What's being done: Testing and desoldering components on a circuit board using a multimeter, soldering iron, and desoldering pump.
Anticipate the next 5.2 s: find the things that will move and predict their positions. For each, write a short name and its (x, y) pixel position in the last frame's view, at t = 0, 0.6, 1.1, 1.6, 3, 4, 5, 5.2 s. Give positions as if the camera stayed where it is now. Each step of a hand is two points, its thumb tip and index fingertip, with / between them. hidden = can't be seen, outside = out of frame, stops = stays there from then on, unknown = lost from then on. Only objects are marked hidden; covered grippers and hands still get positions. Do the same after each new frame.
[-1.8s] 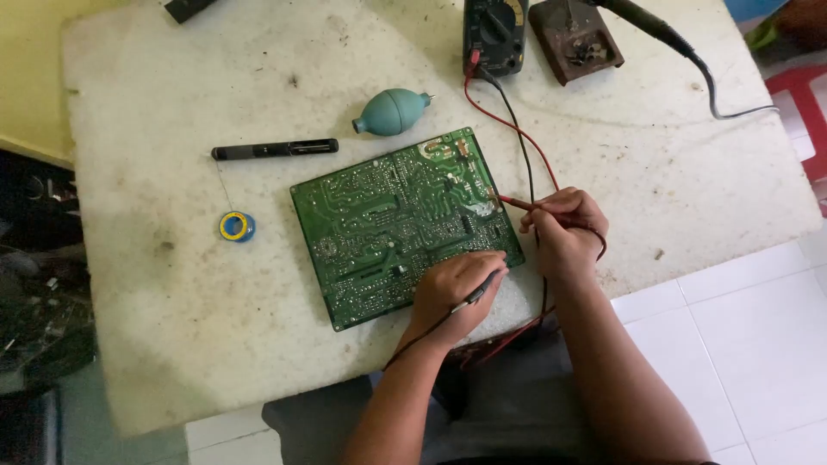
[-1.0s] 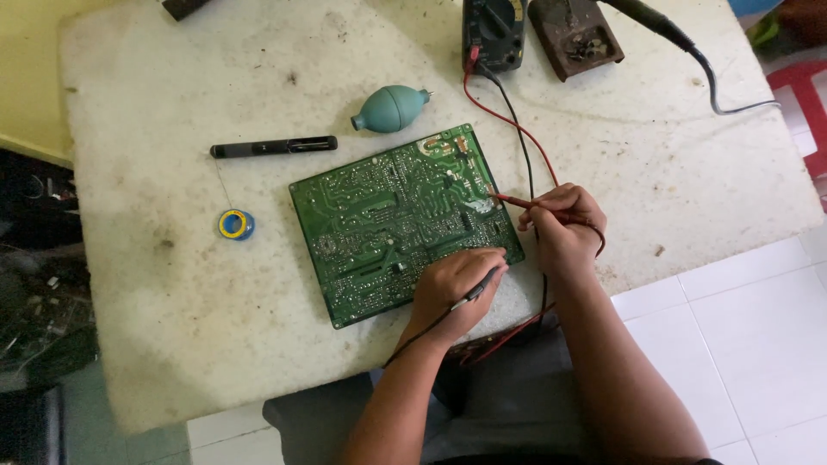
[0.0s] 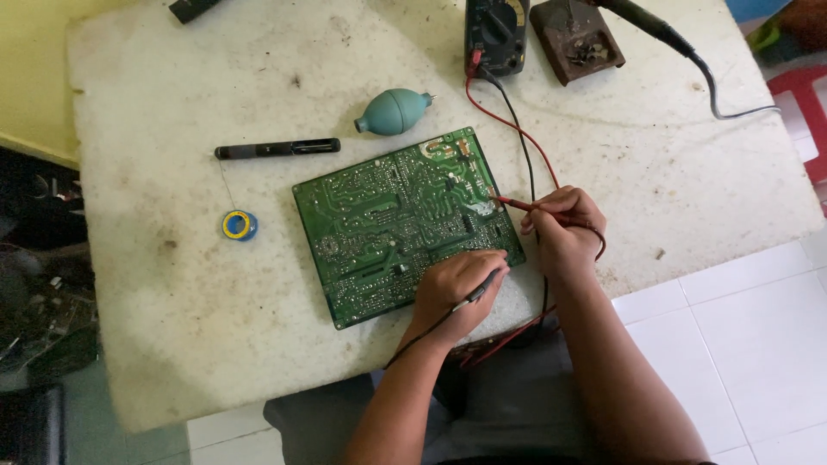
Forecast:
black multimeter probe: (481, 288) (481, 287) (482, 287) (483, 287) (408, 242) stops
left hand: (504, 264)/(506, 267) (504, 264)/(508, 265) (504, 263)/(508, 262) (506, 263)/(509, 264) (433, 219)/(434, 216) (437, 216)/(438, 208) stops

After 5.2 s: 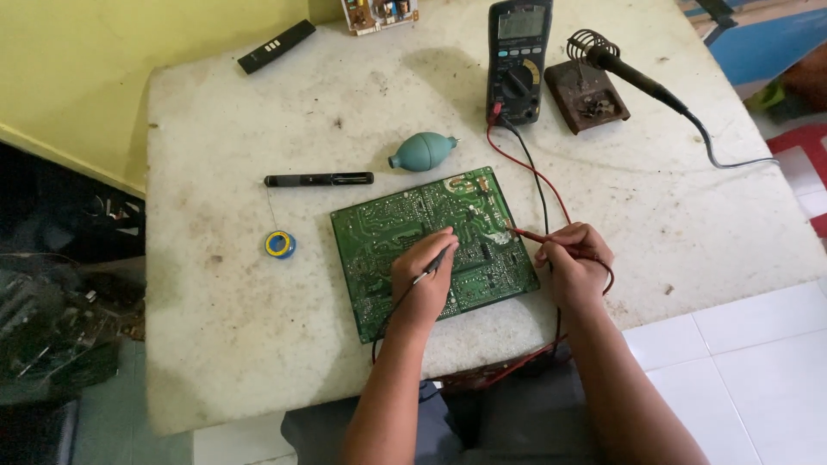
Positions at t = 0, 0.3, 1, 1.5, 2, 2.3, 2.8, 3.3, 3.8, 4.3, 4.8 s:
red multimeter probe: (538, 238) (538, 238) (531, 216) (523, 214) stops
black multimeter probe: (435, 262) (436, 262) (436, 260) (437, 260) (437, 261) (438, 259) (438, 259) (439, 259) (438, 258) (439, 259) (380, 287)
left hand: (459, 241)/(460, 234) (458, 241)/(459, 236) (459, 242)/(460, 235) (458, 242)/(460, 235) (458, 241)/(461, 235) (458, 241)/(461, 237) (459, 242)/(462, 236) (459, 241)/(461, 236) (458, 240)/(461, 234) (459, 240)/(461, 233) (410, 263)/(407, 258)
right hand: (542, 248)/(554, 246) (542, 246)/(554, 246) (535, 221)/(548, 217) (527, 218)/(543, 217) (526, 218)/(543, 218) (526, 218)/(542, 219) (526, 217)/(541, 219) (527, 218)/(541, 218) (525, 220)/(540, 221) (526, 219)/(541, 219) (527, 214)/(539, 213)

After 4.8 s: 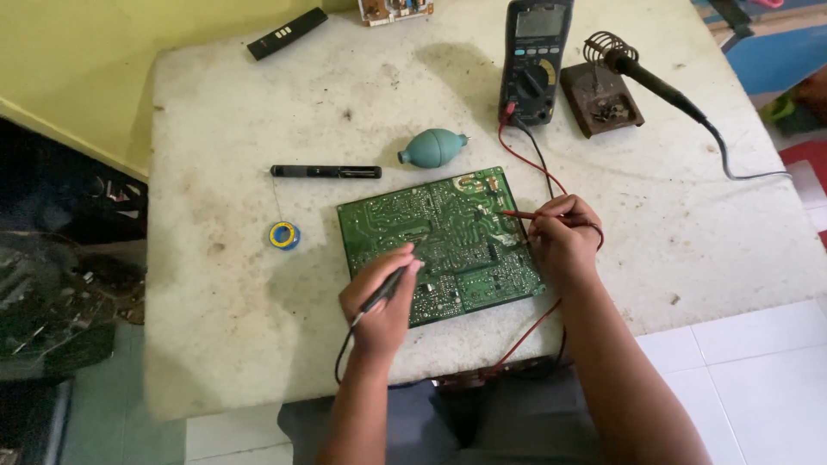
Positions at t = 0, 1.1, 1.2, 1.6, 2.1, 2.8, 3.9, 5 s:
red multimeter probe: (531, 216) (556, 212) (550, 217) (536, 222) stops
black multimeter probe: (385, 287) (313, 270) (312, 270) (320, 273) (316, 275) stops
teal rubber blower bulb: (433, 149) (433, 149) (433, 149) (433, 149) (419, 143) (345, 180) (354, 199) (392, 207)
left hand: (417, 264)/(414, 259) (329, 267)/(329, 267) (328, 265)/(327, 264) (329, 268)/(335, 273) (326, 266)/(327, 270) stops
right hand: (535, 219)/(548, 219) (540, 221)/(552, 208) (532, 236)/(550, 215) (485, 259)/(491, 237) (428, 175)/(424, 133) (340, 202)/(355, 177) (340, 228)/(353, 183) (376, 220)/(389, 209)

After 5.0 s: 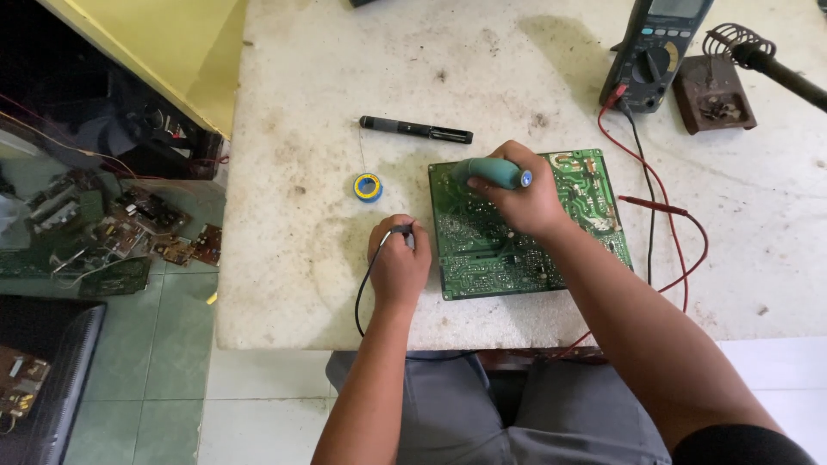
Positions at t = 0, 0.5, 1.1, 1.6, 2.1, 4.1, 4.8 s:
teal rubber blower bulb: (492, 172) (478, 178) (473, 180) (491, 191) (520, 233) (625, 281) (673, 304)
left hand: (415, 225)/(416, 231) (414, 223)/(415, 230) (414, 223)/(415, 229) (415, 222)/(416, 230) (414, 222)/(416, 231) outside (566, 394)/(556, 397)
right hand: (473, 183)/(489, 173) (456, 196)/(476, 175) (456, 188)/(472, 180) (466, 200)/(482, 195) (495, 239)/(518, 229) (594, 290)/(649, 266) (642, 303)/(672, 302)

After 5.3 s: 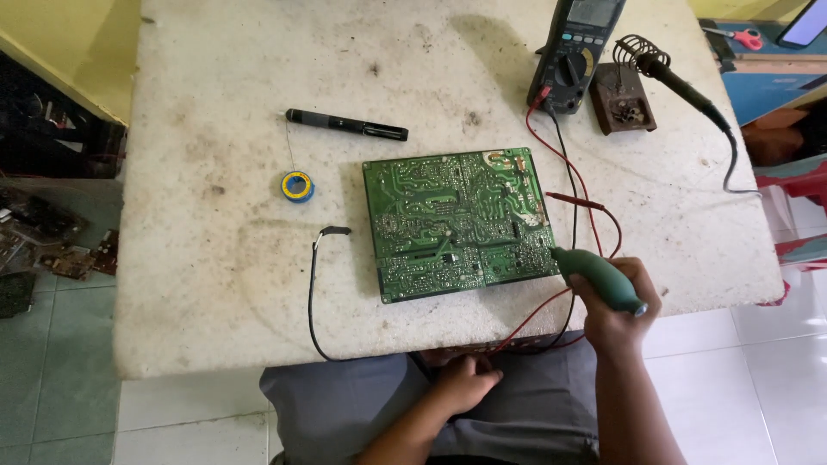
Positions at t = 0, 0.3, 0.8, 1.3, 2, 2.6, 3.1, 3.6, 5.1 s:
teal rubber blower bulb: (600, 278) (587, 256) (534, 256) (526, 200) (598, 131) (580, 128) (469, 125) (477, 110) (477, 110)
black desoldering pump: (346, 125) (346, 125) (346, 125) (346, 125) (346, 125) (346, 125) (346, 125) (346, 125) (366, 89)
left hand: (502, 374)/(492, 378) (501, 370)/(491, 379) (503, 370)/(491, 375) (504, 369)/(494, 372) (504, 370)/(489, 370) (498, 369)/(486, 378) (498, 363)/(484, 381) (523, 408)/(504, 418) (365, 106)/(365, 93)
right hand: (572, 277)/(599, 276) (563, 256)/(586, 254) (508, 267)/(534, 250) (499, 206)/(528, 203) (558, 156)/(616, 106) (575, 161)/(576, 106) (493, 147)/(457, 102) (733, 226)/(730, 236) (639, 275)/(635, 270)

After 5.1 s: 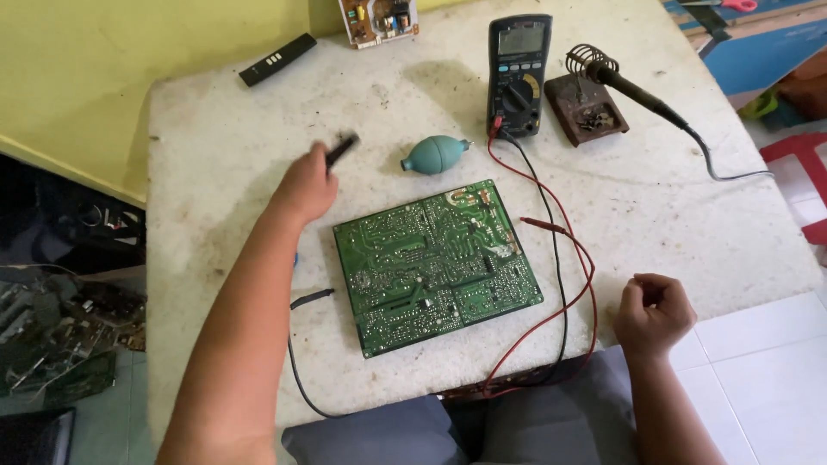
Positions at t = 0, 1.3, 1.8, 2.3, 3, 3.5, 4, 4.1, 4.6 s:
black desoldering pump: (329, 158) (304, 180) (286, 181) (280, 188) (273, 192) (230, 251) (372, 336) (389, 326) (422, 261)
soldering iron: (633, 92) (633, 92) (633, 92) (640, 82) (736, 109) (654, 374) (562, 301) (571, 303) (584, 315)
left hand: (330, 174)/(330, 161) (293, 163)/(297, 175) (272, 168)/(285, 168) (301, 186)/(294, 186) (303, 196)/(297, 190) (270, 266)/(265, 254) (381, 339)/(372, 324) (389, 325)/(389, 316) (430, 254)/(434, 254)
right hand: (643, 287)/(637, 283) (648, 288)/(639, 283) (636, 261)/(634, 256) (646, 82)/(649, 76) outside/(816, 114) (778, 415)/(748, 402) (553, 308)/(568, 325) (573, 310)/(578, 317) (589, 320)/(597, 327)

